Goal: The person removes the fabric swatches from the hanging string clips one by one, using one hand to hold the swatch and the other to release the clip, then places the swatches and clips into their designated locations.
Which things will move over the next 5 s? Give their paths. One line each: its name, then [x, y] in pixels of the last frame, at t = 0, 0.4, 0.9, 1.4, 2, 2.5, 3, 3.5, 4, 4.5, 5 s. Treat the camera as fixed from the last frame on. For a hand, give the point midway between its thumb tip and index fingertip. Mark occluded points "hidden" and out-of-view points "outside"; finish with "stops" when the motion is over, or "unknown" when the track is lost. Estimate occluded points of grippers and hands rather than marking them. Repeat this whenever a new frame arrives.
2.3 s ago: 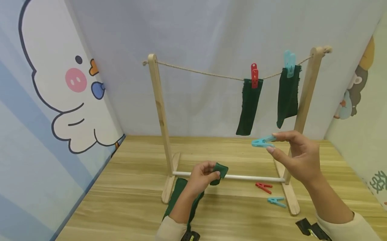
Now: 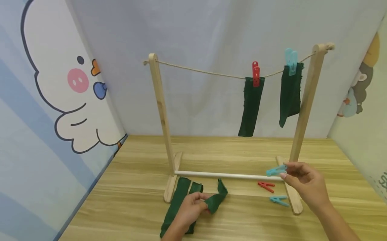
green fabric swatch: [219, 196] [213, 194] [215, 200] [215, 204] [215, 207] [213, 209] [210, 218] stops
light blue clothespin: [276, 171] [275, 177] [271, 187] [271, 201] [268, 208] stops
left hand: [205, 197] [204, 195] [206, 205] [206, 213] [205, 216] [201, 215] [199, 206] [199, 190] [202, 177] [210, 166] [215, 156]
right hand: [275, 167] [273, 172] [268, 181] [268, 197] [269, 205] [268, 204] [275, 193] [278, 176] [278, 158] [280, 138] [286, 120]

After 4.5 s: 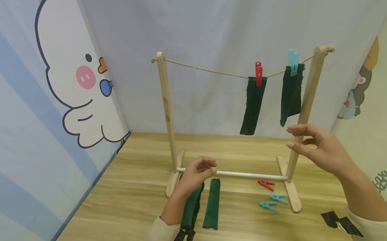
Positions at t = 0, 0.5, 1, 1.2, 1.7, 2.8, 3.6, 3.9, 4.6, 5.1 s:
green fabric swatch: [253, 106] [253, 106] [253, 106] [253, 106] [253, 106] [254, 110] [253, 113] [252, 112] [252, 110] [245, 138]
red clothespin: [259, 74] [259, 74] [259, 74] [259, 74] [259, 74] [259, 74] [265, 79] [265, 79] [269, 75] [275, 72]
left hand: [212, 163] [218, 153] [222, 145] [227, 141] [236, 131] [244, 134] [244, 135] [244, 135] [241, 136] [238, 140]
right hand: [280, 137] [287, 119] [283, 106] [281, 101] [273, 93] [258, 71] [259, 81] [260, 83] [267, 77] [274, 77]

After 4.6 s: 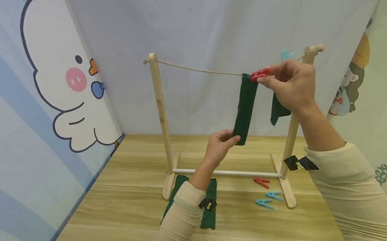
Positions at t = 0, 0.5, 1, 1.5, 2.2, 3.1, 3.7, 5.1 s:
green fabric swatch: [245, 109] [238, 137] [232, 148] [230, 156] [231, 166] [228, 183] [226, 192] [226, 202]
red clothespin: [260, 75] [265, 72] [272, 91] [277, 101] [282, 138] [283, 172] [282, 181] [298, 213]
left hand: [234, 135] [231, 139] [226, 144] [225, 148] [226, 159] [221, 178] [218, 190] [214, 209]
right hand: [258, 77] [264, 76] [270, 95] [275, 103] [279, 138] [279, 169] [280, 179] [296, 209]

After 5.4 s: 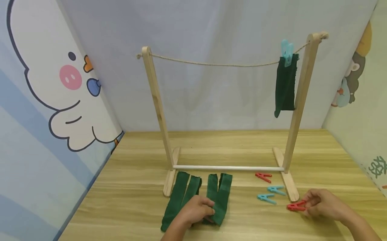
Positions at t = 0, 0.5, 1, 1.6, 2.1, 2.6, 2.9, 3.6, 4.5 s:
green fabric swatch: [223, 199] [226, 205] [228, 207] [229, 218] stops
left hand: [212, 204] [215, 211] [219, 213] [215, 202] [225, 190] [236, 168] [240, 152] [255, 124] [272, 110]
right hand: [296, 203] [296, 205] [294, 204] [298, 195] [298, 178] [306, 148] [310, 128] [313, 74] [286, 47]

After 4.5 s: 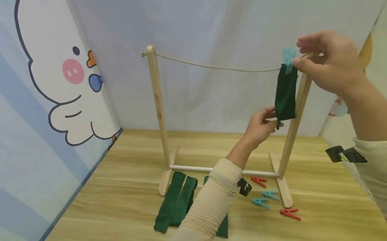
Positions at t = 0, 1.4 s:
light blue clothespin: [289, 60] [299, 62]
left hand: [271, 115] [269, 123]
right hand: [288, 54] [293, 65]

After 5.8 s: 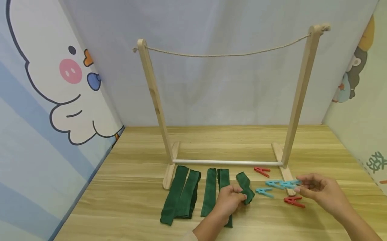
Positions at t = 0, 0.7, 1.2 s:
light blue clothespin: [291, 184] [285, 200] [286, 211]
left hand: [241, 190] [232, 188] [242, 197]
right hand: [287, 180] [281, 195] [284, 204]

